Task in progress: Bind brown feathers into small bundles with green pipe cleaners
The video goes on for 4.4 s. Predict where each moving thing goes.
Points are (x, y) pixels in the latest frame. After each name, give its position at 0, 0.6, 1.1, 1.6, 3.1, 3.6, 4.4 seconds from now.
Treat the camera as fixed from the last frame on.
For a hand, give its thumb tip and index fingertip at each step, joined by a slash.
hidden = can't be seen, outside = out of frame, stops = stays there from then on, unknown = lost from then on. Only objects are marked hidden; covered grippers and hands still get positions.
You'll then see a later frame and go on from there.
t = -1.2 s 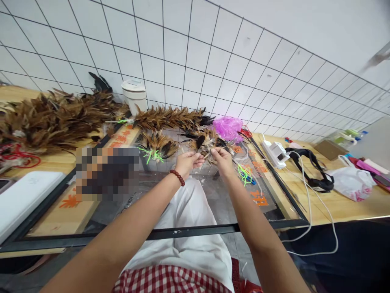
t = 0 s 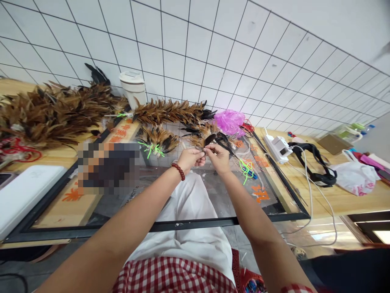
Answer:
small bunch of brown feathers: (208, 142) (211, 145) (201, 140) (187, 135) (202, 138) (201, 136) (198, 135)
left hand: (206, 153)/(204, 156) (211, 157)/(211, 160) (204, 151)/(205, 152) (194, 144)/(196, 144) (204, 148)/(203, 151) (202, 150)/(203, 151) (201, 146)/(201, 148)
right hand: (205, 149)/(205, 148) (206, 152)/(205, 153) (199, 157)/(204, 138) (213, 147)/(212, 145) (202, 149)/(206, 146) (204, 149)/(205, 148) (208, 147)/(208, 146)

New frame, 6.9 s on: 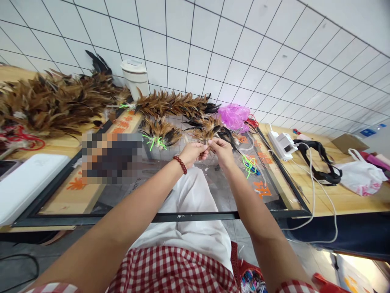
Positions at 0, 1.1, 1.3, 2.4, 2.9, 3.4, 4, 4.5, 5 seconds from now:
small bunch of brown feathers: (208, 133) (187, 123) (187, 124) (206, 131) (206, 131) (204, 130) (193, 126) (199, 131) (203, 131)
left hand: (208, 146)/(208, 150) (193, 133)/(195, 135) (193, 134)/(195, 135) (208, 144)/(207, 149) (208, 144)/(207, 148) (208, 143)/(207, 147) (196, 137)/(199, 139) (204, 141)/(204, 144) (205, 141)/(205, 145)
right hand: (208, 141)/(209, 143) (212, 145)/(212, 146) (210, 151)/(212, 151) (212, 140)/(212, 143) (209, 141)/(209, 143) (203, 149)/(206, 138) (210, 151)/(210, 150) (212, 142)/(214, 144) (215, 142)/(215, 144)

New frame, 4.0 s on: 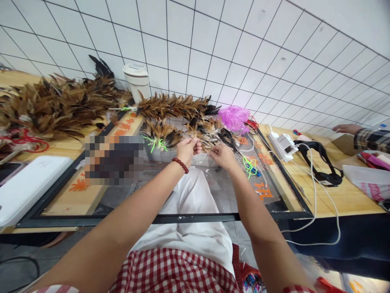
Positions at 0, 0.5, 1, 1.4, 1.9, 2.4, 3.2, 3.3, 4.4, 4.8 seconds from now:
small bunch of brown feathers: (194, 128) (200, 132) (203, 133) (197, 130) (204, 134) (207, 136) (209, 135) (210, 136) (209, 135) (216, 137)
left hand: (197, 138)/(199, 140) (205, 142)/(205, 145) (206, 143)/(206, 146) (200, 138)/(201, 141) (207, 143)/(207, 146) (208, 146)/(208, 148) (210, 147)/(209, 150) (210, 148)/(208, 152) (210, 148)/(207, 151) (215, 150)/(214, 153)
right hand: (210, 153)/(211, 152) (213, 143)/(214, 146) (215, 144)/(215, 145) (215, 145)/(216, 148) (216, 140)/(218, 142) (213, 141)/(215, 141) (208, 146)/(210, 146) (208, 145)/(211, 146) (209, 146)/(209, 147) (209, 144)/(213, 149)

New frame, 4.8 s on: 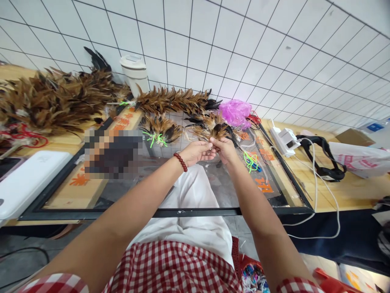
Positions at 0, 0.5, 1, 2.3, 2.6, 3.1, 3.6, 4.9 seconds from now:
small bunch of brown feathers: (216, 132) (199, 126) (196, 124) (197, 125) (202, 127) (200, 126) (198, 125) (203, 125)
left hand: (214, 145)/(214, 148) (202, 135)/(204, 137) (198, 135)/(200, 136) (201, 134)/(201, 136) (205, 138)/(205, 140) (203, 136)/(204, 139) (199, 134)/(202, 137) (208, 135)/(208, 138)
right hand: (209, 139)/(213, 144) (221, 144)/(221, 145) (217, 144)/(219, 143) (216, 138)/(218, 141) (210, 139)/(212, 142) (213, 141)/(212, 141) (215, 135)/(216, 139) (211, 148)/(209, 147)

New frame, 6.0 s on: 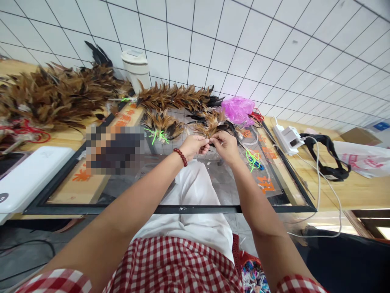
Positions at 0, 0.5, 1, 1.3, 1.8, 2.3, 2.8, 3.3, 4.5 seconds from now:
small bunch of brown feathers: (211, 128) (200, 122) (208, 128) (204, 123) (207, 126) (210, 128) (203, 122) (210, 127) (201, 122)
left hand: (212, 140)/(210, 144) (202, 132)/(204, 134) (210, 139)/(210, 142) (206, 132)/(206, 135) (207, 137)/(209, 139) (213, 139)/(211, 143) (206, 132)/(206, 136) (208, 139)/(208, 144) (202, 131)/(204, 135)
right hand: (213, 138)/(211, 140) (218, 135)/(218, 137) (216, 133)/(219, 134) (214, 135)/(217, 137) (213, 134)/(219, 141) (219, 133)/(219, 135) (215, 142)/(213, 143) (213, 144)/(210, 145) (217, 134)/(218, 137)

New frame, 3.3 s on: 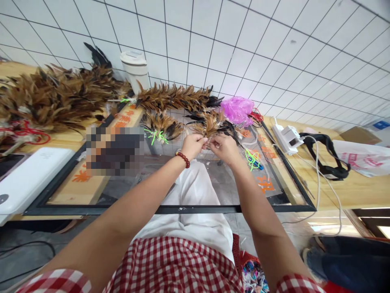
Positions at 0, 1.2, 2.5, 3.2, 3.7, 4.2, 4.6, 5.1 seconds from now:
small bunch of brown feathers: (209, 127) (200, 122) (217, 130) (203, 124) (202, 123) (202, 123) (202, 123) (199, 123)
left hand: (207, 139)/(208, 144) (201, 132)/(203, 135) (216, 144)/(213, 147) (203, 133)/(204, 139) (203, 134)/(203, 139) stops
right hand: (212, 144)/(210, 146) (216, 134)/(217, 137) (211, 136)/(210, 141) (220, 132)/(220, 126) (237, 135)/(238, 130) (233, 140)/(232, 135) (230, 142)/(230, 136) (223, 143)/(220, 138)

